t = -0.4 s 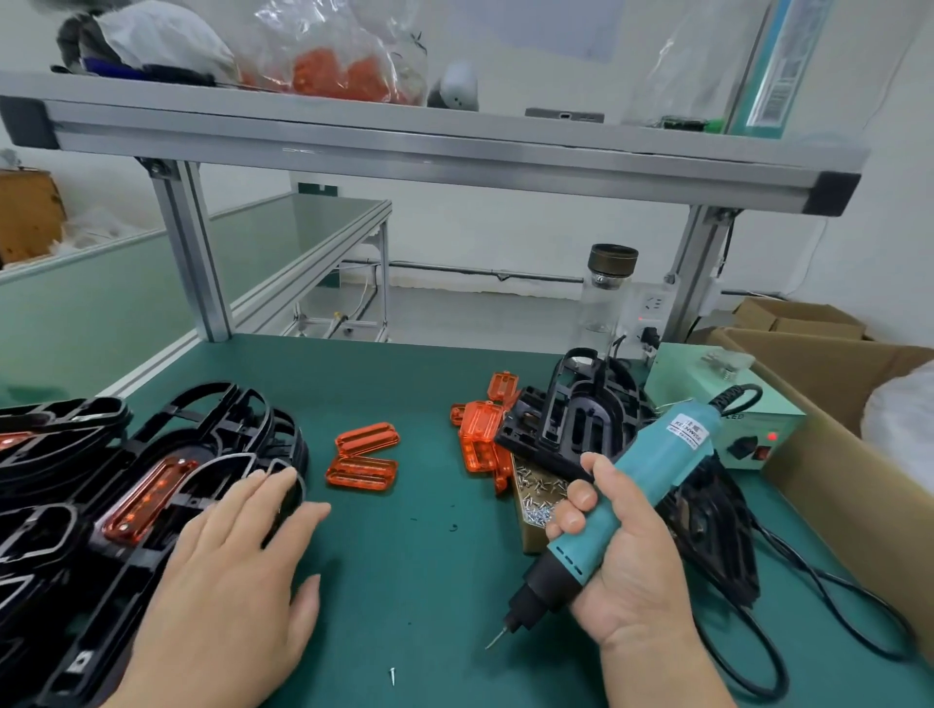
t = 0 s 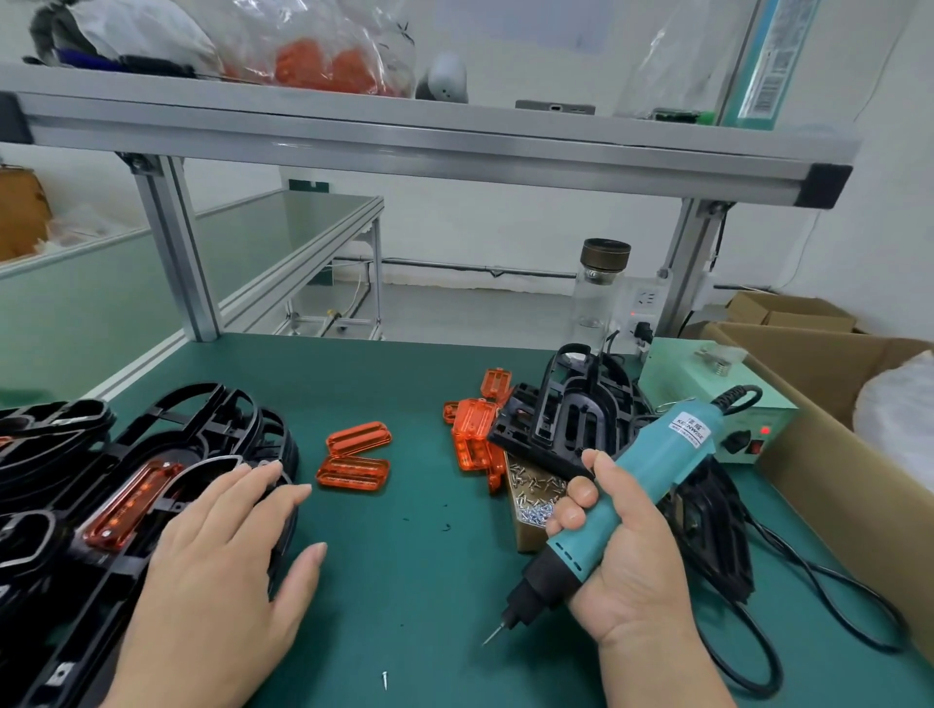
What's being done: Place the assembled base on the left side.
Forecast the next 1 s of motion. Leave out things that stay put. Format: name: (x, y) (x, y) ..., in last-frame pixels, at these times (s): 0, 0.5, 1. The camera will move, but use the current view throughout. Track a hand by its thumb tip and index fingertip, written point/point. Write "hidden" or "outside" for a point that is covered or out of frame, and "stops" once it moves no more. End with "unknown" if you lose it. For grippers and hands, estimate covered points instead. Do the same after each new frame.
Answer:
black plastic base with orange reflector: (165, 582) (193, 577) (193, 577)
teal electric screwdriver: (616, 502) (634, 500) (657, 531)
left hand: (319, 537)/(297, 493) (410, 592)/(421, 536) (431, 626)/(460, 556)
right hand: (586, 457)/(582, 454) (605, 455)/(600, 452) (644, 476)/(607, 484)

